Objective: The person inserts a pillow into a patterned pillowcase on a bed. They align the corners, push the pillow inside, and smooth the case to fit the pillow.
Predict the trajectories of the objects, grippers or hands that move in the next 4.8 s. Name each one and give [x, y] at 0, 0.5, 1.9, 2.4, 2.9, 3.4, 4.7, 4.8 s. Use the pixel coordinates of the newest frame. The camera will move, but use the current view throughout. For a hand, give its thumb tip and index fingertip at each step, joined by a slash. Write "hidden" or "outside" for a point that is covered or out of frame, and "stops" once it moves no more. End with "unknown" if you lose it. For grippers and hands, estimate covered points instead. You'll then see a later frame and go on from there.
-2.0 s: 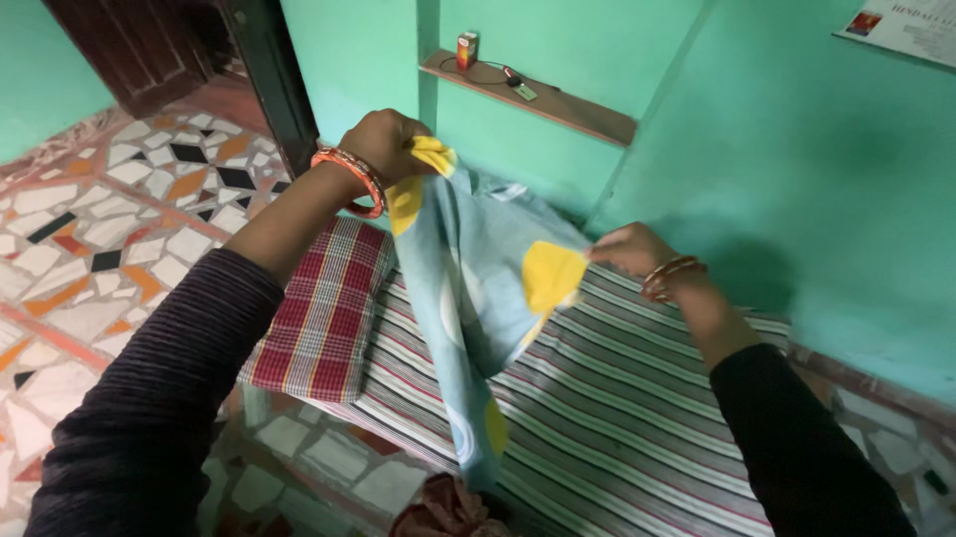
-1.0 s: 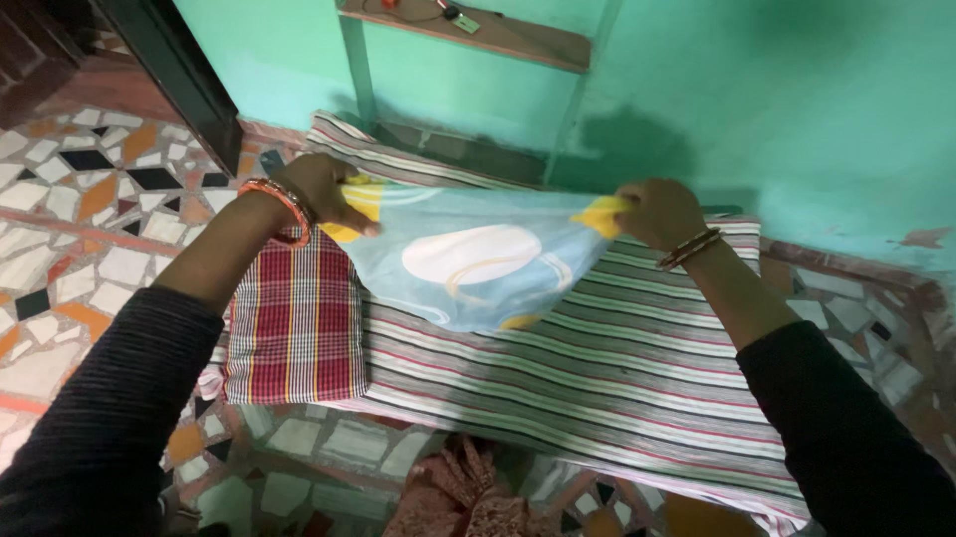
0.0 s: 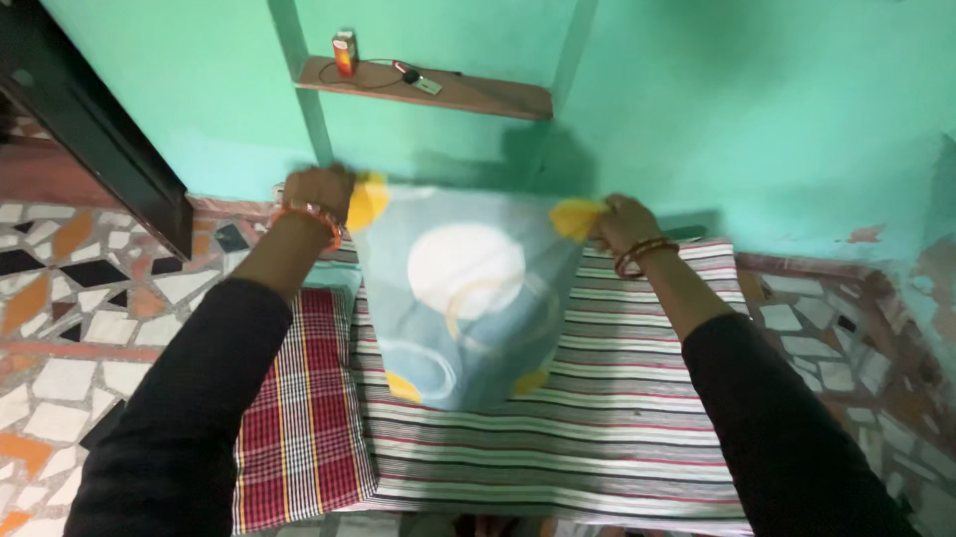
blue and yellow patterned pillowcase: [468, 286] [472, 207] [406, 388] [385, 433] [353, 502] stops
red plaid pillow: [303, 410] [303, 410] [303, 410] [303, 410] [303, 410] [243, 405] [354, 441] [358, 434]
left hand: [342, 193]/[350, 181] [296, 154]/[302, 112] [405, 408]/[379, 404] [405, 411]/[384, 399] [402, 416]/[387, 406] [287, 397]/[236, 431] [373, 396]/[373, 394] [365, 395]/[366, 393]
right hand: [599, 219]/[595, 212] [632, 154]/[619, 150] [511, 430]/[533, 409] [502, 424]/[535, 397] [479, 450]/[502, 428] [447, 446]/[466, 420] [496, 422]/[508, 407] [473, 420]/[507, 399]

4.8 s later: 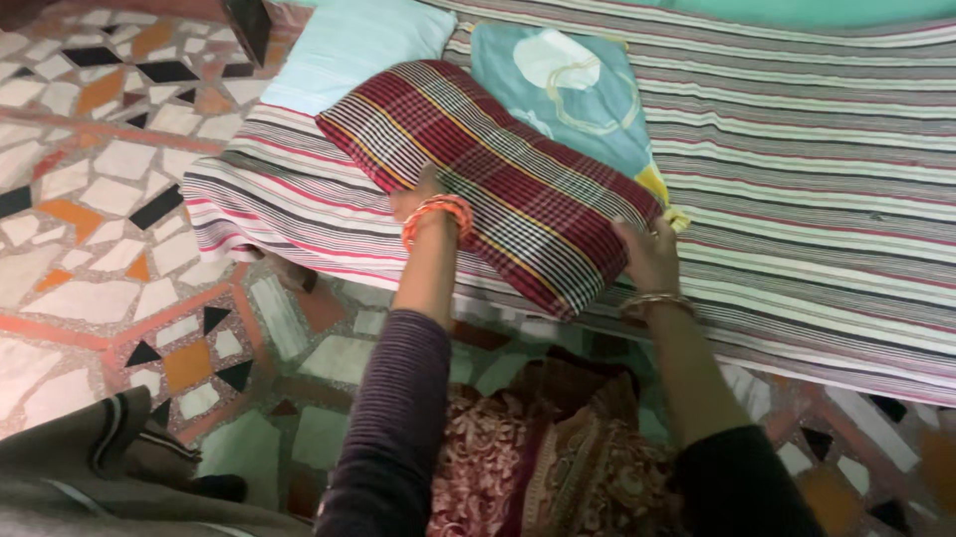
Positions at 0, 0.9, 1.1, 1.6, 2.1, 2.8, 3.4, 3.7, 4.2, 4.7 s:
red plaid pillow: [490, 182] [565, 215] [630, 188] [807, 315] [789, 308] [726, 297] [744, 281] [740, 289] [713, 244] [711, 268]
left hand: [465, 202]/[463, 206] [622, 237]/[628, 185] [564, 205]/[585, 116] [582, 206]/[591, 195] [577, 178]/[558, 183] [568, 198]/[569, 182] [601, 205]/[620, 192] [600, 214]/[611, 207] [599, 214]/[564, 149] [656, 211]/[624, 173]
right hand: [612, 221]/[645, 215] [638, 210]/[657, 202] [708, 214]/[735, 202] [693, 275]/[714, 207] [616, 250]/[648, 223] [655, 310]/[654, 289] [616, 284]/[629, 256] [610, 287]/[620, 260] [700, 211]/[742, 231] [595, 246]/[659, 172]

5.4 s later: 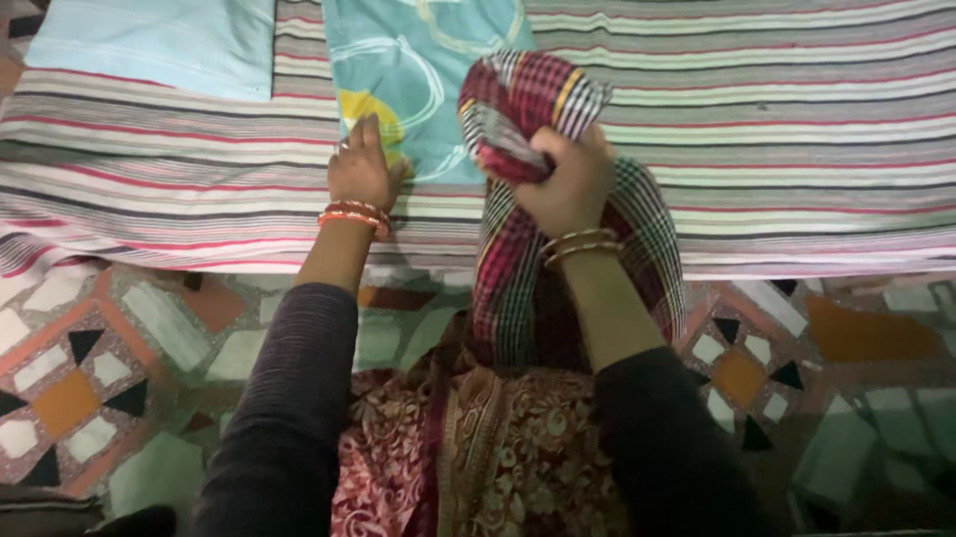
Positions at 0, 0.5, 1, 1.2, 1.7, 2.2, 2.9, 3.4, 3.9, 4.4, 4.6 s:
blue and yellow patterned pillowcase: [418, 75] [408, 78] [410, 83] [409, 82] [408, 91] [407, 97] [433, 63] [407, 54] [410, 73] [416, 67] [416, 66]
red plaid pillow: [565, 209] [561, 208] [570, 219] [568, 219] [575, 214] [565, 214] [504, 231] [502, 238] [511, 250] stops
left hand: [405, 162]/[366, 110] [401, 159]/[393, 155] [417, 187]/[397, 166] [414, 191]/[399, 182] [432, 197]/[401, 206] [418, 181]/[403, 179] [368, 113]/[382, 77] [420, 174]/[436, 113] [442, 207]/[495, 189] [442, 124]/[396, 117] [430, 140]/[428, 135]
right hand: [503, 169]/[535, 150] [501, 183]/[521, 156] [508, 186]/[523, 155] [507, 185]/[522, 157] [516, 184]/[528, 153] [513, 188]/[527, 157] [454, 223]/[473, 186] [466, 193]/[493, 158] [476, 187]/[486, 166] [448, 203]/[468, 173] [443, 211]/[462, 185]

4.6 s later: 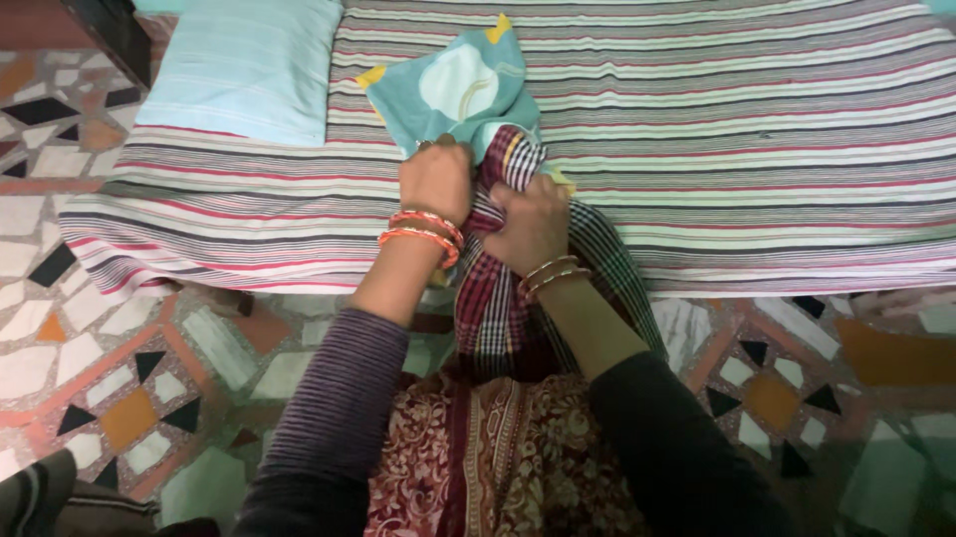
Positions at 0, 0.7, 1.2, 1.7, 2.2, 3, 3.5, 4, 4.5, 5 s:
blue and yellow patterned pillowcase: [456, 97] [460, 125] [436, 121] [435, 103] [441, 104] [446, 149] [471, 106] [448, 84] [454, 120] [482, 83]
red plaid pillow: [541, 268] [541, 281] [514, 257] [515, 261] [503, 264] [517, 266] [586, 224] [682, 268] [662, 273] [696, 283]
left hand: [467, 163]/[465, 158] [486, 210]/[481, 161] [461, 215]/[453, 172] [461, 127]/[463, 123] [475, 124]/[458, 138] [471, 237]/[461, 195] [490, 190]/[459, 164] [450, 123]/[428, 117] [418, 116]/[409, 97] [545, 163]/[562, 151]
right hand: [480, 227]/[497, 202] [506, 205]/[515, 190] [517, 210]/[542, 142] [510, 205]/[492, 146] [505, 203]/[476, 172] [529, 181]/[588, 136] [554, 134]/[564, 127] [497, 172]/[500, 121] [452, 206]/[457, 157] [560, 126]/[578, 78]

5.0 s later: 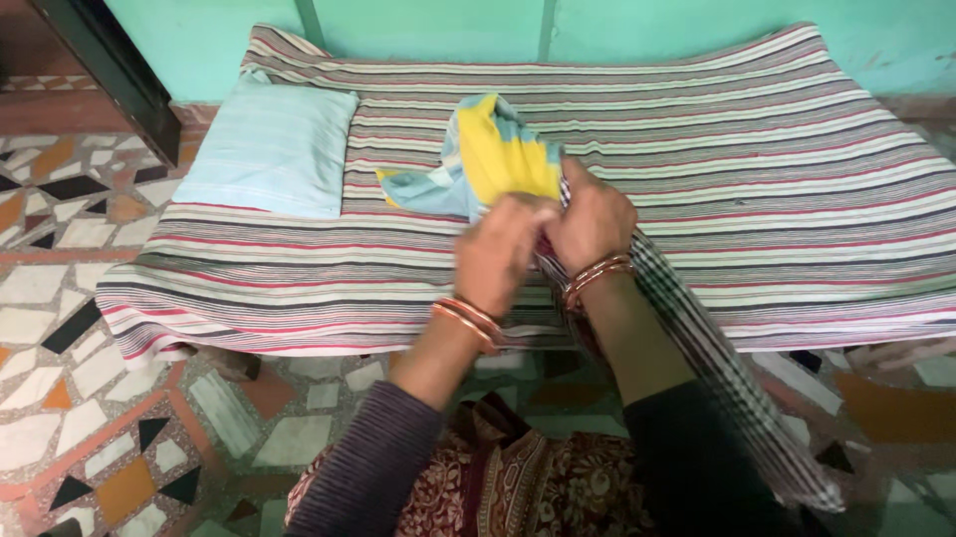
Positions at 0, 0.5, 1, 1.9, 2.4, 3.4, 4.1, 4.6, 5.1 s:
blue and yellow patterned pillowcase: [485, 157] [506, 154] [518, 153] [503, 152] [502, 166] [552, 104] [478, 161] [469, 154] [454, 178]
red plaid pillow: [672, 321] [656, 304] [652, 297] [661, 315] [671, 309] [581, 259] [515, 301] [526, 295] [550, 304]
left hand: [538, 220]/[552, 210] [473, 167]/[445, 141] [499, 189]/[488, 189] [554, 210]/[535, 157] [567, 241]/[578, 213] [512, 257]/[438, 173] [477, 209]/[449, 204] [470, 203]/[469, 204] [469, 199]/[450, 193]
right hand: [549, 189]/[563, 152] [570, 182]/[580, 157] [607, 167]/[599, 152] [566, 183]/[580, 161] [561, 199]/[573, 171] [683, 94]/[689, 62] [537, 227]/[568, 183] [505, 229]/[520, 222] [546, 232]/[535, 217]

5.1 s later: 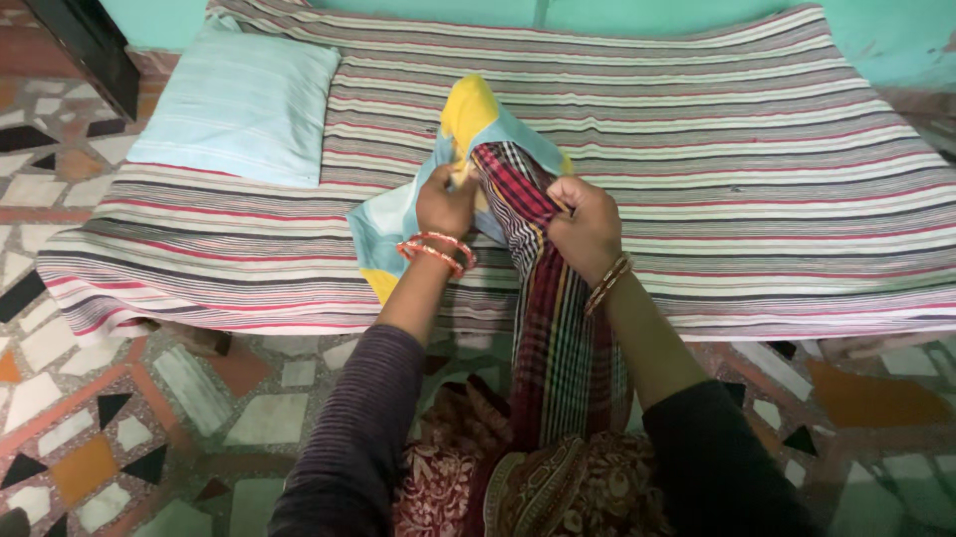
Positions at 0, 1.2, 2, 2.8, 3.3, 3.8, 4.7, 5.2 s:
blue and yellow patterned pillowcase: [456, 149] [494, 163] [473, 124] [459, 173] [443, 171] [447, 125] [342, 131] [415, 161]
red plaid pillow: [560, 291] [577, 317] [568, 298] [526, 290] [540, 282] [611, 254] [562, 259] [609, 270]
left hand: [472, 173]/[450, 165] [468, 169]/[486, 190] [395, 41]/[373, 34] [453, 231]/[431, 199] [439, 253]/[451, 251] [496, 177]/[470, 167] [437, 124]/[421, 120] [552, 141]/[537, 144]
right hand: [558, 213]/[548, 196] [567, 199]/[563, 192] [568, 196]/[562, 186] [544, 272]/[608, 232] [557, 207]/[582, 195] [562, 193]/[587, 161] [503, 235]/[488, 199] [529, 214]/[547, 183]

